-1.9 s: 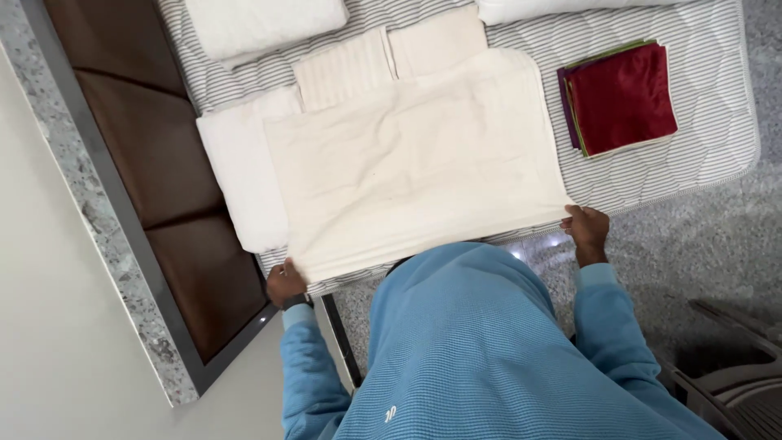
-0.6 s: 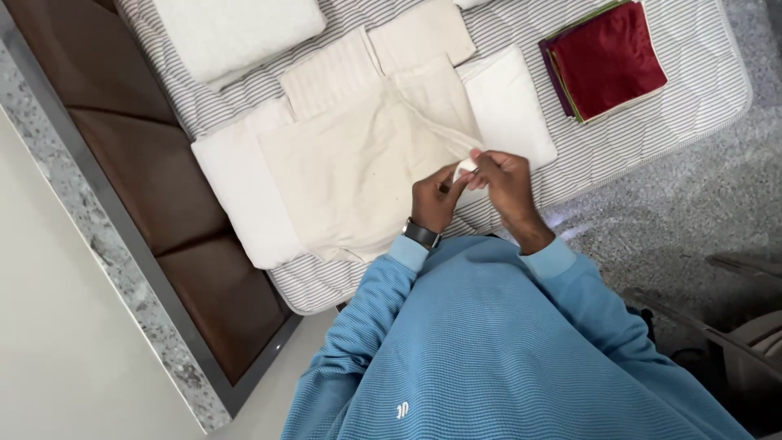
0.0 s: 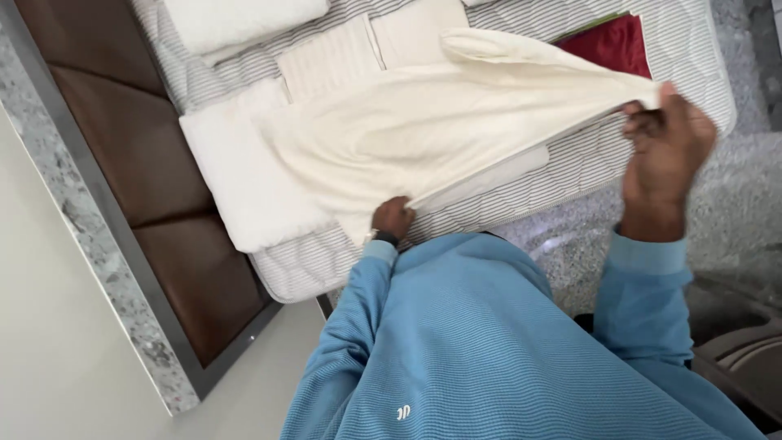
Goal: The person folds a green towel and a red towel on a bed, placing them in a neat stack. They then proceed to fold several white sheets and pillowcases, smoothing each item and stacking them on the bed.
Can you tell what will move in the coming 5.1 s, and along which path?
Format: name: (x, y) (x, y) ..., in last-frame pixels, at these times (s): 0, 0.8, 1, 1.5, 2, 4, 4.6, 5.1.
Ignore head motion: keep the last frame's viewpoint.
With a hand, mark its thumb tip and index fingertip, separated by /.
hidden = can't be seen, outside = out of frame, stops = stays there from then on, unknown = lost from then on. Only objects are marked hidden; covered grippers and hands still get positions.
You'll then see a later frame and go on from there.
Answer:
cream pillowcase: (428, 122) (452, 130) (434, 84) (395, 153) (384, 176) (570, 396) (493, 252) (467, 220)
left hand: (411, 209)/(409, 198) (213, 204)/(213, 190) (134, 172)/(129, 144) (262, 322)/(261, 313) (300, 297)/(296, 290) (322, 283)/(327, 276) (55, 241)/(28, 254) (364, 347)/(365, 337)
right hand: (672, 85)/(653, 99) (747, 8)/(727, 28) unknown

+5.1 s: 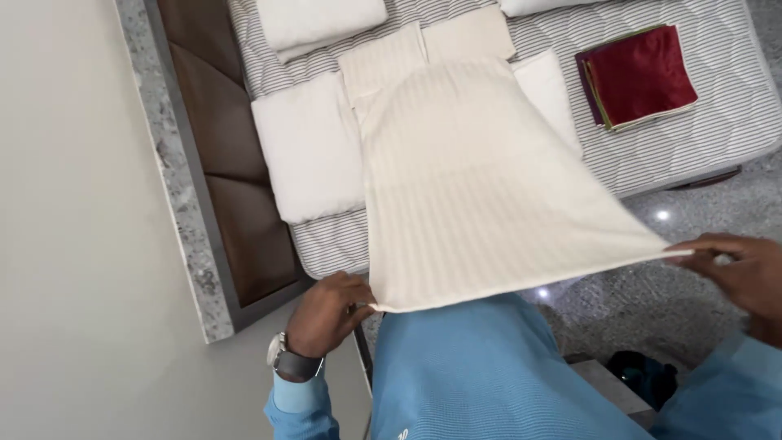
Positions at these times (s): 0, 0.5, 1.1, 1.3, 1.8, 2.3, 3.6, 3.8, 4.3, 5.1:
cream pillowcase: (477, 196) (426, 165) (420, 131) (420, 131) (413, 141) (403, 104) (401, 172) (400, 174) (362, 90) (425, 156)
left hand: (372, 308)/(374, 300) (363, 277)/(355, 273) (342, 137)/(317, 120) (368, 210)/(348, 200) (369, 236)/(368, 247) (340, 225)/(343, 221) (415, 247)/(409, 259) (402, 244)/(402, 255) (311, 206)/(329, 197) (398, 232)/(373, 222)
right hand: (684, 249)/(674, 245) (564, 191)/(567, 185) (546, 99)/(548, 100) (516, 167)/(523, 163) (493, 187)/(501, 189) (509, 115)/(502, 117) (411, 167)/(418, 142) (411, 173)/(422, 161) (464, 74)/(454, 84) (493, 204)/(501, 191)

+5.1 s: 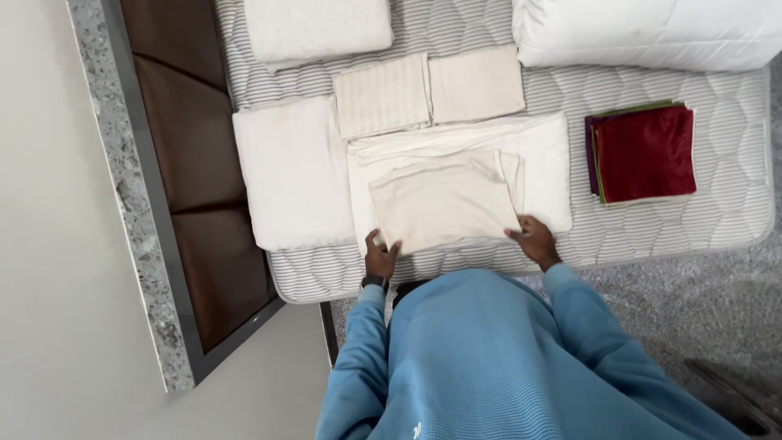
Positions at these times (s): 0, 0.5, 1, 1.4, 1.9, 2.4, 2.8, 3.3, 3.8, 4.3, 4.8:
cream pillowcase: (446, 202) (446, 209) (449, 217) (459, 211) (450, 210) (452, 206) (453, 207) (455, 214) (448, 211) (446, 198) (446, 198)
left hand: (401, 244)/(377, 228) (392, 245)/(384, 228) (399, 230)/(376, 207) (416, 211)/(417, 205) (400, 189)/(394, 183) (404, 188)/(394, 179) (403, 187)/(396, 177) (399, 182)/(391, 188) (386, 175)/(382, 181) (436, 206)/(428, 189) (434, 213)/(403, 163)
right hand: (504, 232)/(514, 219) (508, 233)/(513, 230) (500, 237)/(504, 229) (498, 200)/(507, 186) (499, 183)/(502, 180) (490, 176)/(498, 173) (489, 176)/(495, 175) (508, 183)/(513, 189) (504, 168)/(517, 158) (430, 241)/(431, 202) (456, 201)/(470, 159)

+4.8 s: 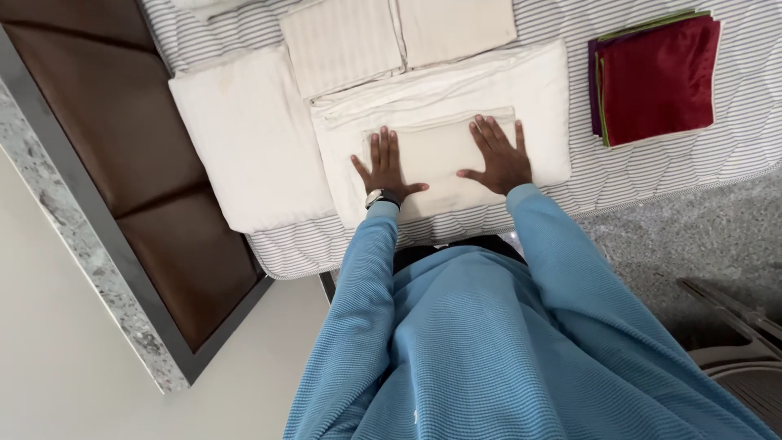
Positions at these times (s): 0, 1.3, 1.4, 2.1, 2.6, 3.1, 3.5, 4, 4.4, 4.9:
cream pillowcase: (442, 159) (453, 179) (459, 177) (471, 112) (457, 161) (460, 136) (461, 150) (453, 162) stops
left hand: (431, 191)/(392, 133) (414, 223)/(420, 195) (410, 209)/(412, 192) (398, 237)/(406, 232) (412, 225)/(416, 211) (425, 177)/(405, 164) (420, 199)/(412, 206) (421, 217)/(408, 200) (447, 171)/(438, 139) (447, 139)/(411, 110)
right hand: (455, 179)/(473, 124) (456, 183)/(453, 180) (477, 166)/(478, 165) (538, 229)/(535, 229) (506, 226)/(509, 210) (503, 183)/(522, 172) (511, 202)/(515, 202) (502, 218)/(519, 204) (447, 184)/(443, 159) (449, 137)/(478, 95)

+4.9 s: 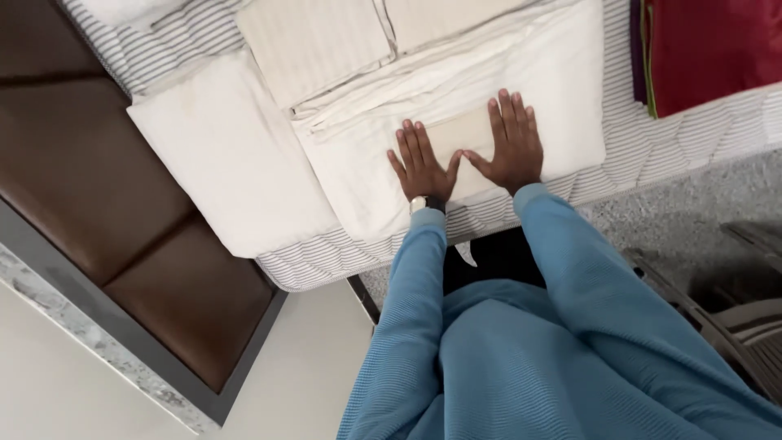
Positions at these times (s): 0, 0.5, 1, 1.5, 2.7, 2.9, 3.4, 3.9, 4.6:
cream pillowcase: (462, 149) (462, 149) (479, 154) outside (476, 43) stops
cream striped pillowcase: (315, 43) (315, 43) (315, 43) (315, 43) (611, 264) outside outside (644, 343) (410, 117)
left hand: (460, 149)/(415, 122) (454, 148)/(404, 128) (446, 168)/(428, 153) outside (428, 202)/(430, 177) (450, 267)/(455, 251) (585, 419)/(584, 395) (531, 338)/(531, 313) (320, 239)/(323, 238)
right hand: (463, 148)/(493, 98) (463, 144)/(496, 94) (545, 130)/(543, 139) unknown

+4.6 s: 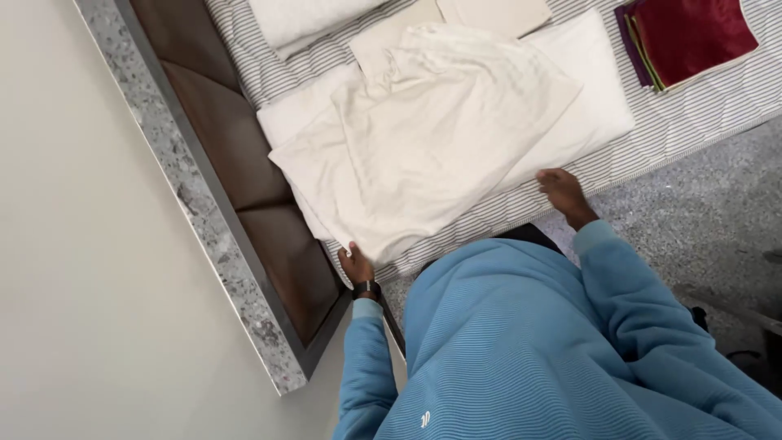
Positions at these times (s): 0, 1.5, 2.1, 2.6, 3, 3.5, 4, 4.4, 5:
cream striped pillowcase: (428, 134) (419, 116) (443, 110) (492, 51) (495, 15) (452, 119) (461, 110) (468, 102) (490, 121)
left hand: (351, 241)/(352, 243) (348, 216)/(343, 219) (206, 246)/(227, 225) (200, 89)/(226, 87) (188, 156)/(207, 143) (337, 228)/(343, 236) (391, 206)/(388, 219) (399, 199)/(408, 202) (342, 102)/(341, 111)
right hand: (535, 174)/(535, 174) (547, 32)/(552, 40) outside outside unknown

